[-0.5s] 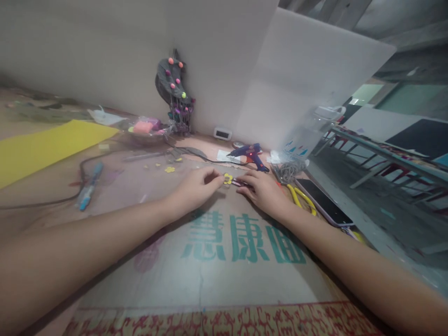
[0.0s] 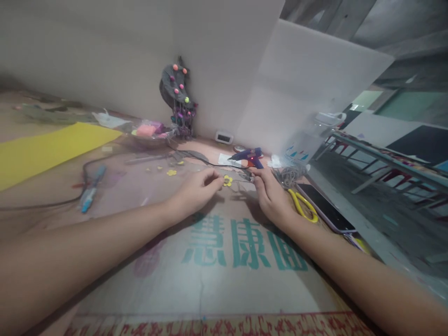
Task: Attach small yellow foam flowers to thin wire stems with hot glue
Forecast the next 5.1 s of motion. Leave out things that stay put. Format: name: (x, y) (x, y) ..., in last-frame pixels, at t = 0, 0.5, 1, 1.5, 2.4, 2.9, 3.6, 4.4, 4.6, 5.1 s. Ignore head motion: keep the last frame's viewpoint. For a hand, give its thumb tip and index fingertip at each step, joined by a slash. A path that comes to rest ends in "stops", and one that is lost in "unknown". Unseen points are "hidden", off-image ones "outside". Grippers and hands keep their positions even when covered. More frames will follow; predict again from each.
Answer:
small yellow foam flower: (227, 181) (227, 185) (226, 188) (227, 190) (225, 185) (225, 203) stops
pink thread snips: (248, 175) (245, 184) (240, 188) (240, 191) (249, 178) (244, 185) (245, 183) (241, 188) (243, 184) (248, 174)
left hand: (224, 179)/(220, 188) (223, 182)/(219, 189) (223, 185)/(221, 192) (224, 188)/(221, 194) (221, 183)/(218, 192) (235, 196)/(233, 183) (218, 177)/(220, 174) (230, 188)/(224, 193) (228, 184)/(222, 193) (229, 207)/(228, 204)
right hand: (256, 178)/(248, 173) (246, 188)/(239, 178) (244, 190)/(237, 183) (241, 193)/(236, 187) (249, 184)/(243, 173) (243, 189)/(239, 179) (242, 189)/(239, 178) (238, 194)/(235, 184) (242, 188)/(238, 178) (253, 181)/(246, 167)

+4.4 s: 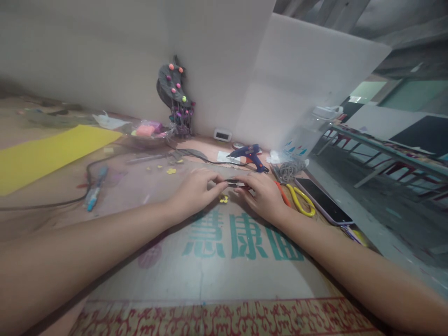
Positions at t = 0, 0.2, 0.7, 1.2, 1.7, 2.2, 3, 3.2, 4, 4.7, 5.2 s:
small yellow foam flower: (223, 199) (223, 199) (222, 198) hidden hidden hidden hidden hidden hidden (221, 178) (225, 179)
pink thread snips: (239, 184) (241, 180) (246, 170) (248, 169) (228, 196) (256, 173) (213, 195) (227, 212) (227, 202) stops
left hand: (227, 184)/(223, 189) (225, 180)/(221, 189) (227, 202)/(227, 199) (219, 176)/(216, 179) (215, 170)/(212, 173) (215, 172)/(213, 175) (210, 165)/(208, 167) unknown
right hand: (236, 189)/(233, 180) (240, 184)/(236, 174) (251, 177)/(244, 163) (246, 173)/(241, 179) (230, 205)/(230, 218) (252, 175)/(259, 187) (215, 210)/(213, 214) (229, 219)/(229, 231) (245, 182)/(239, 171) (249, 180)/(244, 179) (243, 185)/(238, 185)

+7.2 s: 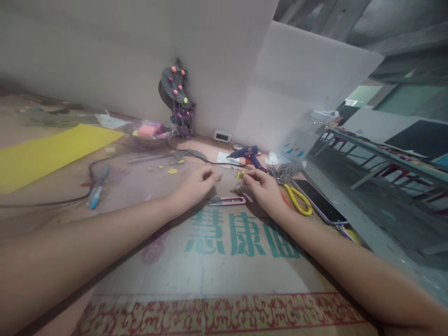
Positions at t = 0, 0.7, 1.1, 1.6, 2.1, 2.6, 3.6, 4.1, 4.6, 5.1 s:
small yellow foam flower: (240, 175) (232, 185) (230, 182) (229, 181) (228, 181) (228, 180) (223, 179) stops
blue hot glue gun: (246, 154) (246, 154) (246, 154) (246, 154) (245, 152) (259, 159) (255, 186) stops
left hand: (220, 173)/(219, 181) (228, 187)/(228, 190) (227, 182)/(225, 188) (226, 182)/(224, 187) (226, 183)/(224, 188) (225, 181)/(223, 187) (219, 180)/(219, 185) stops
right hand: (244, 176)/(243, 180) (237, 184)/(234, 187) (245, 176)/(239, 176) (260, 164)/(262, 157) (244, 161)/(246, 157) (252, 169)/(251, 166) (249, 190)/(252, 191) stops

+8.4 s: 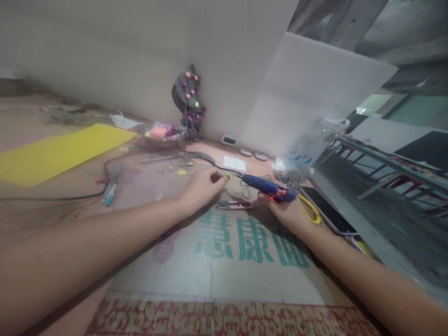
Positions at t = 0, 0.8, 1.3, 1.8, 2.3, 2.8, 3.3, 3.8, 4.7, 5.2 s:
small yellow foam flower: (228, 177) (233, 182) (234, 183) (234, 184) (235, 187) (237, 194) (237, 198) stops
blue hot glue gun: (269, 189) (252, 157) stops
thin gray wire stem: (246, 193) (246, 193) (248, 191) (252, 188) (246, 195) (243, 198) (240, 200) hidden hidden hidden
left hand: (227, 179)/(224, 183) (230, 183)/(227, 189) (230, 184)/(227, 190) (231, 185)/(229, 191) (232, 188)/(229, 193) (233, 193)/(229, 198) (232, 198)/(231, 200) stops
right hand: (260, 194)/(261, 192) (251, 164)/(254, 161) (248, 187)/(254, 188) (258, 175)/(260, 177) (251, 188)/(246, 191) (251, 193)/(242, 195) (246, 196)/(239, 198) (246, 195)/(239, 195) (245, 193)/(237, 198) (245, 199)/(239, 201)

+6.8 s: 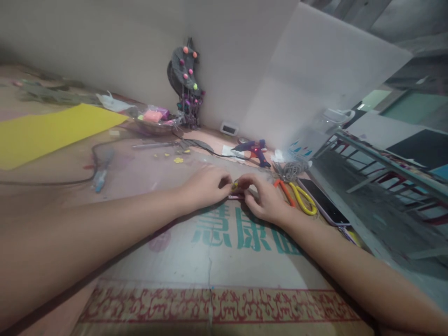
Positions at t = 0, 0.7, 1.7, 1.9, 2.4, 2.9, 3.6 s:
right hand: (246, 193)/(237, 184) (254, 185)/(240, 177) (243, 183)/(239, 186) (242, 185)/(239, 189) (244, 190)/(240, 191) (247, 183)/(238, 183) (243, 185)/(239, 189)

